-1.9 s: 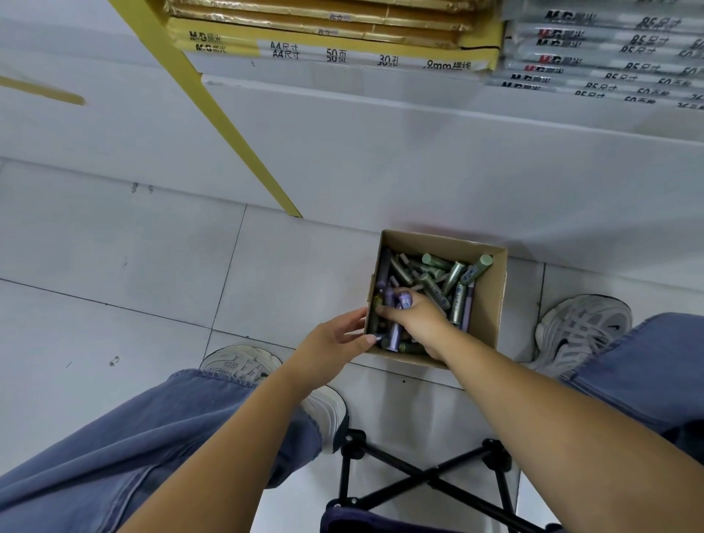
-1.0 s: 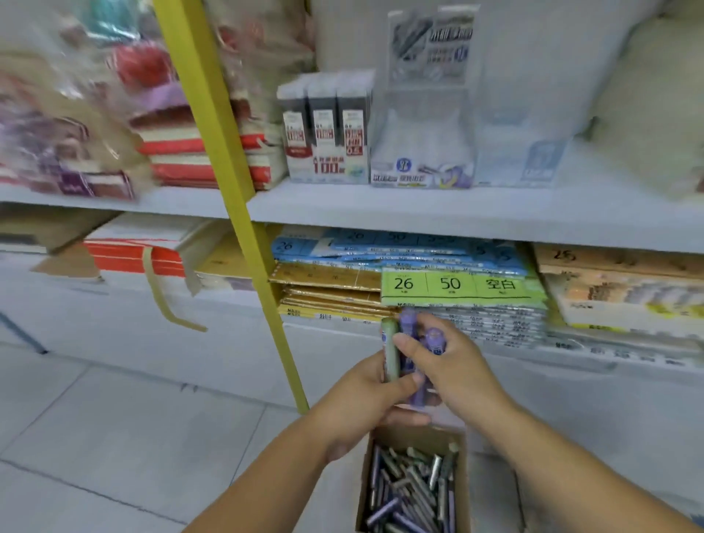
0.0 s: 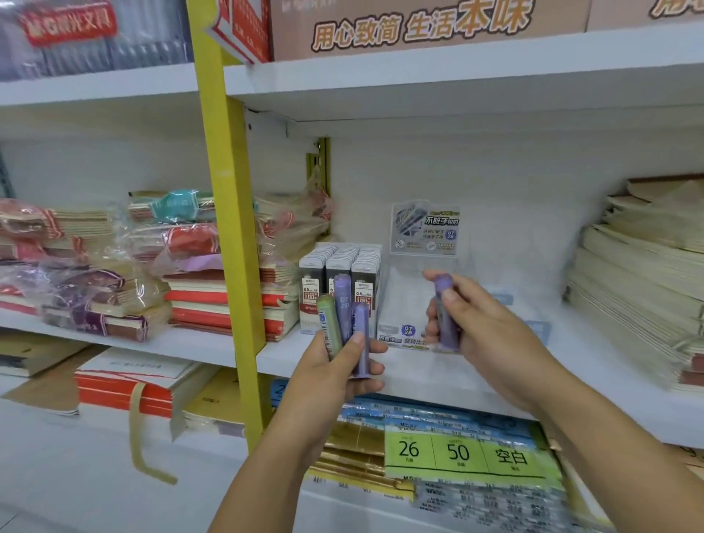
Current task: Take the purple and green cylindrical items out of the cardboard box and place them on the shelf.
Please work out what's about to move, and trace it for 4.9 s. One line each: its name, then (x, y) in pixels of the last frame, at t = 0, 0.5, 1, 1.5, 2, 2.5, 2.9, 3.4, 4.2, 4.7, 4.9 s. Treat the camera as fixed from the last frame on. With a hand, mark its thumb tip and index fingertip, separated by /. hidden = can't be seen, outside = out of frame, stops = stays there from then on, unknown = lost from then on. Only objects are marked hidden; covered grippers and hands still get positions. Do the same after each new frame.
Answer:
purple lead refill tube: (445, 313) (396, 298) (395, 310) stops
purple lead refill tube: (361, 340) (349, 336) (355, 342) (372, 338) (381, 327) (425, 288) (418, 301) (416, 311) stops
purple lead refill tube: (343, 306) (334, 303) (339, 308) (354, 308) (352, 310) (352, 310) (355, 314) (364, 317) (393, 293) (405, 285) (404, 287)
green lead refill tube: (330, 325) (320, 323) (324, 328) (334, 326) (335, 326) (337, 327) (341, 330) (348, 332) (349, 330) (353, 320) (353, 318)
left hand: (359, 331)/(368, 323) (347, 327)/(354, 319) (352, 332)/(361, 329) (367, 329)/(377, 319) (368, 333)/(379, 328) (369, 332)/(372, 338) (373, 336)/(373, 344) (379, 336)/(382, 370) (373, 333)/(378, 334) (360, 326)/(363, 335) (358, 325)/(362, 339)
right hand: (442, 286)/(421, 277) (384, 288)/(396, 277) (398, 310)/(389, 293) (387, 297)/(373, 280) (386, 304)/(387, 289) (423, 275)/(429, 265) (414, 295)/(416, 275) (412, 307)/(414, 299) (400, 274)/(402, 259) (408, 273)/(409, 263) (406, 274)/(406, 265)

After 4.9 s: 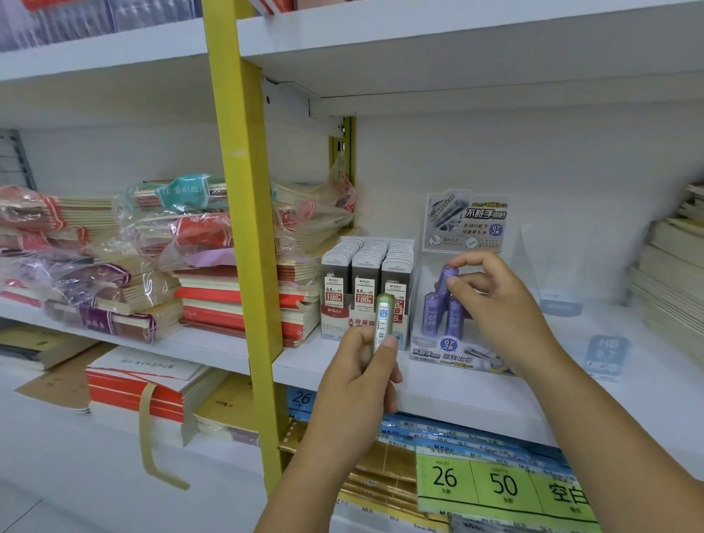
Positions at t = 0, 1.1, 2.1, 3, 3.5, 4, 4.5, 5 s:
purple lead refill tube: (443, 289) (428, 290) hidden hidden hidden hidden hidden hidden
green lead refill tube: (384, 324) (383, 327) (493, 297) (485, 315) stops
left hand: (390, 333)/(395, 350) (388, 338)/(397, 343) (442, 347)/(438, 310) (447, 366)/(442, 320) (429, 437)/(427, 391) outside outside outside
right hand: (445, 274)/(446, 263) (431, 282)/(427, 285) (488, 278)/(507, 265) (479, 310)/(478, 293) (533, 347)/(509, 319) outside outside outside

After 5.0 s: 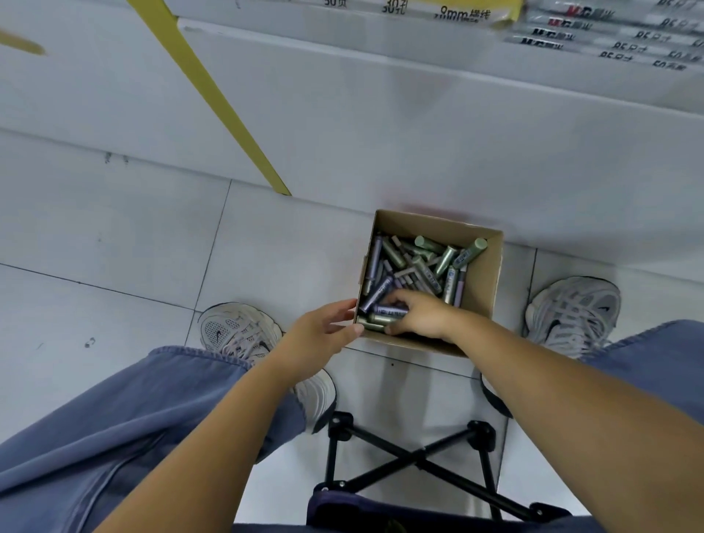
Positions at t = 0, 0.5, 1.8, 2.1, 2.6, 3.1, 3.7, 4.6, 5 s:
green lead refill tube: hidden hidden (506, 217) outside hidden hidden hidden hidden hidden
purple lead refill tube: hidden hidden (473, 208) (661, 41) hidden hidden hidden hidden hidden
green lead refill tube: hidden hidden (448, 217) (608, 76) hidden hidden hidden hidden hidden
purple lead refill tube: hidden hidden (409, 271) (461, 116) hidden hidden hidden hidden hidden
left hand: (359, 324)/(364, 295) (359, 323)/(362, 296) (439, 289)/(461, 259) (600, 143)/(653, 52) unknown
right hand: (384, 331)/(379, 302) (380, 331)/(376, 301) (439, 251)/(424, 221) (577, 146)/(554, 50) unknown

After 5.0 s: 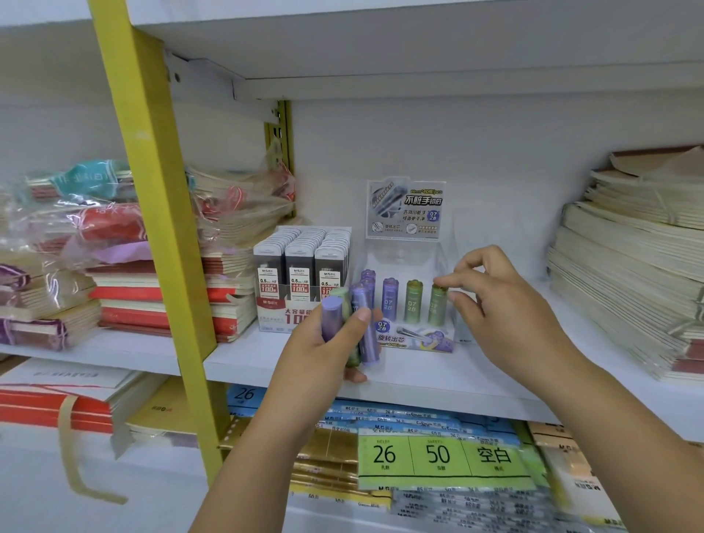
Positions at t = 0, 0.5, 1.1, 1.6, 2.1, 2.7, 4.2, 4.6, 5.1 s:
purple lead refill tube: (365, 324) (382, 337) (413, 226) (391, 271) stops
green lead refill tube: (347, 324) (361, 311) (334, 302) (337, 304) (342, 306) (347, 305) (411, 263) (413, 271) hidden
purple lead refill tube: (332, 321) (344, 326) (326, 321) (322, 316) (325, 317) (325, 315) (344, 309) (341, 311) (355, 304)
left hand: (363, 307)/(374, 309) (388, 318)/(393, 328) (353, 316)/(357, 314) (350, 310)/(354, 307) (354, 315)/(356, 309) (357, 312)/(359, 311) (352, 311)/(358, 306) (352, 309)/(358, 303) (366, 312)/(373, 300)
right hand: (450, 288)/(433, 278) (388, 294)/(378, 281) (422, 218)/(432, 194) (382, 264)/(382, 253) (394, 268)/(394, 257) (389, 244)/(371, 242) (412, 263)/(413, 241) (415, 275)/(411, 259) (372, 271)/(358, 257)

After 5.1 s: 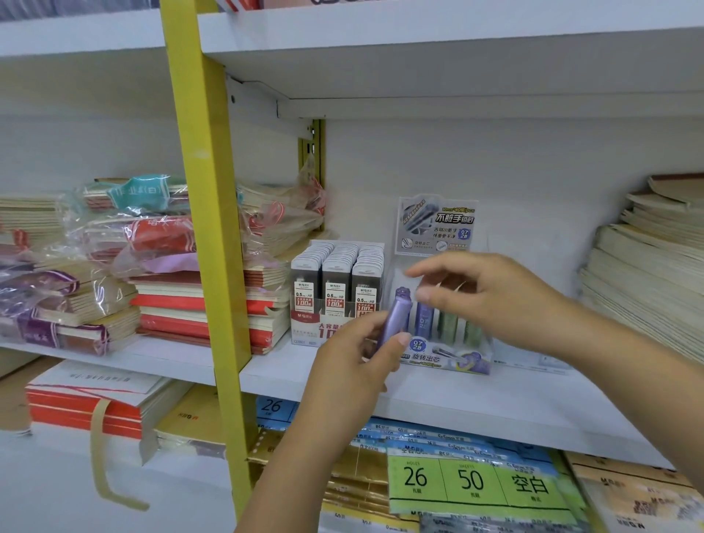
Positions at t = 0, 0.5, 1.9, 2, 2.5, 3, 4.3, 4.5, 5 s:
purple lead refill tube: (395, 323) (392, 324) (402, 283) (401, 283) (404, 289) hidden hidden hidden hidden
left hand: (405, 332)/(413, 320) (380, 328)/(382, 313) (402, 356)/(406, 325) (402, 356)/(406, 326) (404, 357)/(407, 325) (393, 394)/(401, 365) outside outside outside
right hand: (415, 291)/(401, 276) (413, 318)/(409, 313) (398, 261)/(396, 257) (398, 264)/(398, 261) (394, 276)/(404, 274) (432, 259)/(411, 249) outside outside outside

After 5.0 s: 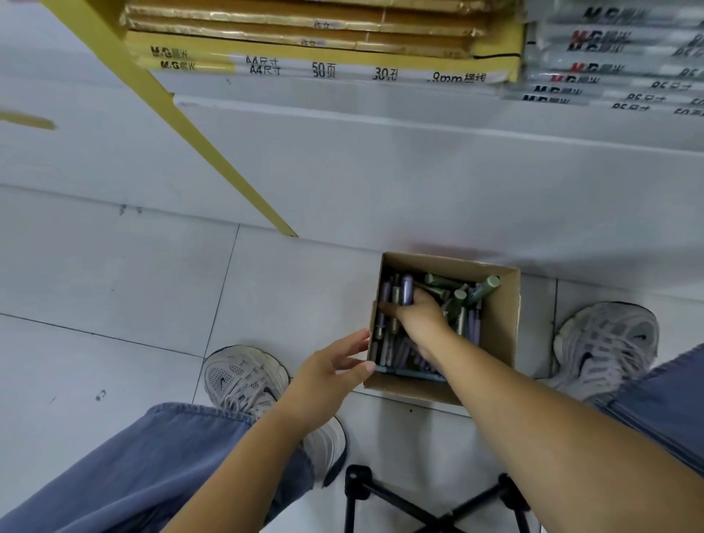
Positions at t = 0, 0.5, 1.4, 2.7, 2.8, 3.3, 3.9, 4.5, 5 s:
purple lead refill tube: hidden (536, 289) (594, 326) (593, 327) (579, 330) (671, 306) hidden hidden hidden
purple lead refill tube: (407, 292) (497, 285) (556, 315) (550, 317) (536, 322) (575, 306) hidden hidden hidden
green lead refill tube: hidden (512, 302) (570, 332) (565, 334) (553, 338) (611, 342) hidden hidden hidden
bunch of green lead refill tubes: hidden hidden (452, 311) (456, 319) (466, 311) (508, 308) hidden hidden hidden
left hand: (374, 363)/(372, 325) (433, 331)/(433, 303) (455, 312)/(442, 296) (467, 311)/(467, 313) (477, 302)/(484, 303) (638, 314)/(613, 264) unknown
right hand: (378, 303)/(387, 290) (492, 284)/(484, 267) (555, 311)/(546, 293) (547, 316)/(540, 303) (532, 321)/(529, 304) (556, 331)/(544, 269) unknown

